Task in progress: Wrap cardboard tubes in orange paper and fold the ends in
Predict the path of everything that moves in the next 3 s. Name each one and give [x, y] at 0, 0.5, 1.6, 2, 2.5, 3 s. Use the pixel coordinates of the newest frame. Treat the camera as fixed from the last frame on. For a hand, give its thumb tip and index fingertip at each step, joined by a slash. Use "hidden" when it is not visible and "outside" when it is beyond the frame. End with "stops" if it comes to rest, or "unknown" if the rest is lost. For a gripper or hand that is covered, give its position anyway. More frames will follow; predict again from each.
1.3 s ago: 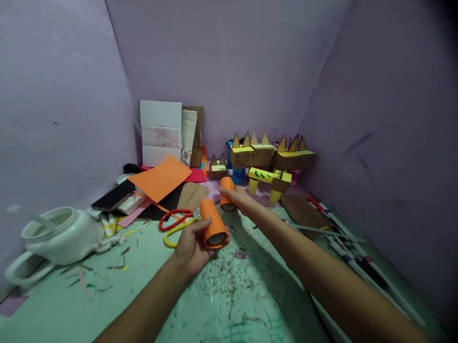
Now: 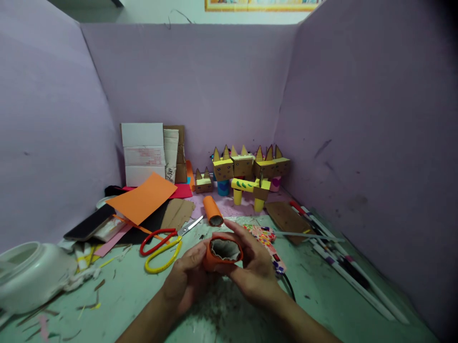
orange paper-wrapped cardboard tube: [222, 254] [219, 253] [211, 263] [224, 256] [221, 257] [217, 272]
left hand: [209, 247]/[223, 240] [212, 245]/[219, 242] [216, 276]/[214, 240] [199, 251]/[199, 234] [201, 246]/[206, 238] [215, 264]/[211, 237]

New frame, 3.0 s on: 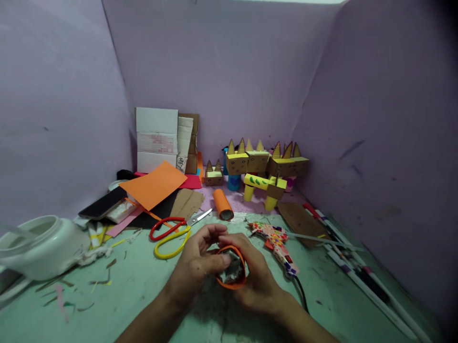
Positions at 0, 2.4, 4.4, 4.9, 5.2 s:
orange paper-wrapped cardboard tube: [230, 267] [226, 250] [254, 250] [250, 249] [251, 252]
scissors with red and yellow handles: [182, 227] [182, 227] [172, 225] [185, 259] [194, 259]
right hand: [221, 278]/[218, 243] [229, 274]/[220, 258] [242, 259]/[242, 247] [241, 267]/[240, 254] [242, 273]/[235, 254]

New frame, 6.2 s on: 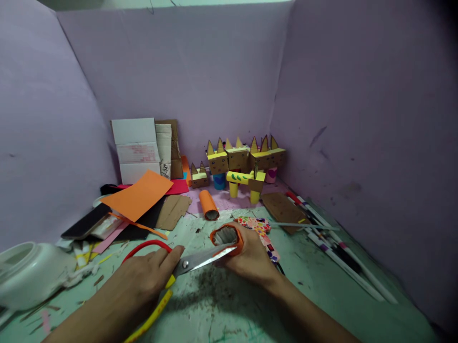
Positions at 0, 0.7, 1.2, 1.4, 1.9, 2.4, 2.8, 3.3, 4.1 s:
scissors with red and yellow handles: [175, 268] [183, 271] [186, 271] [183, 271] [183, 272] [182, 273] [182, 277] [188, 281] [196, 290]
left hand: [153, 269]/[182, 251] [160, 280]/[186, 253] [163, 285]/[188, 255] [160, 278]/[185, 255] [163, 278]/[187, 255] [162, 283]/[184, 258] [163, 288]/[186, 263] [168, 299]/[191, 261] [183, 313]/[198, 272]
right hand: [224, 256]/[217, 241] [223, 251]/[218, 234] [224, 249]/[221, 234] [224, 252]/[219, 233] [222, 251]/[218, 235] [222, 250]/[218, 235] [223, 251]/[219, 235] [222, 247]/[220, 234] [230, 238]/[227, 230]

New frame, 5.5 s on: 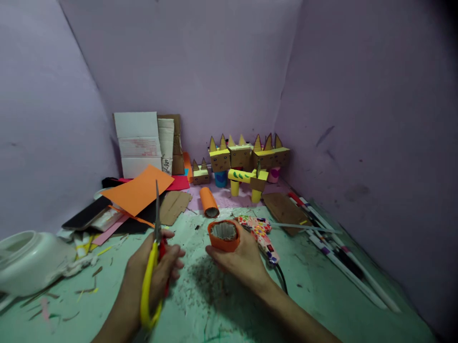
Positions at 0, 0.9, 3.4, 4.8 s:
orange paper-wrapped cardboard tube: [224, 238] [207, 247] hidden [223, 236]
scissors with red and yellow handles: [156, 248] [192, 248] [176, 278] [181, 282]
left hand: [182, 241]/[174, 238] [210, 259]/[198, 236] [154, 297]/[180, 256] [161, 304]/[184, 264]
right hand: [213, 247]/[216, 231] [208, 266]/[206, 230] unknown

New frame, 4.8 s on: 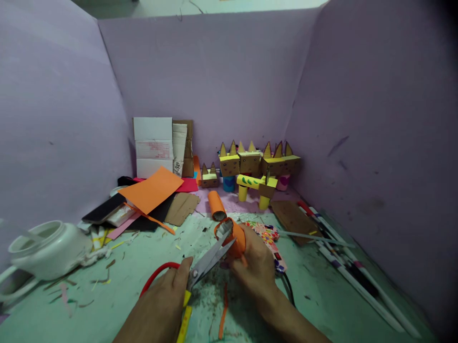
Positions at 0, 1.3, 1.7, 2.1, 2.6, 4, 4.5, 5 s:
orange paper-wrapped cardboard tube: [232, 239] [223, 244] [214, 257] [233, 239] [230, 242] [223, 251] [228, 244] [229, 243]
scissors with red and yellow handles: [190, 280] [188, 244] [190, 245] [178, 247] [162, 259] [179, 274] [180, 278] [183, 281]
left hand: [171, 299]/[192, 263] [212, 251]/[196, 230] [216, 264]/[208, 231] [191, 248]/[192, 242] [153, 269]/[172, 245] [161, 288]/[187, 264] [168, 291]/[187, 268] [167, 294]/[189, 267]
right hand: [233, 246]/[229, 234] [215, 256]/[215, 241] unknown

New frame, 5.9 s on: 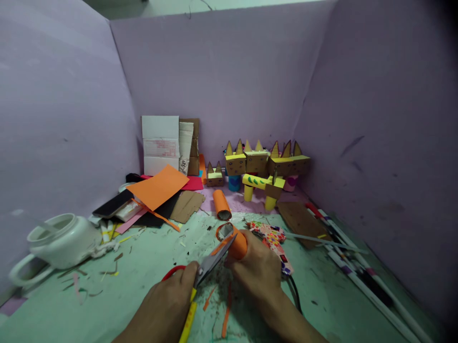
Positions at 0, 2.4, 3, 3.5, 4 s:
orange paper-wrapped cardboard tube: [233, 241] [226, 254] [218, 260] [216, 253] [215, 252]
scissors with red and yellow handles: [195, 278] [167, 231] stops
left hand: [183, 294]/[200, 268] [183, 248]/[194, 237] [216, 274]/[231, 247] [207, 264]/[223, 237] [209, 266]/[223, 237]
right hand: [236, 254]/[233, 239] [218, 268]/[220, 241] [226, 259]/[219, 228] [251, 263]/[250, 270] [241, 270]/[231, 269]

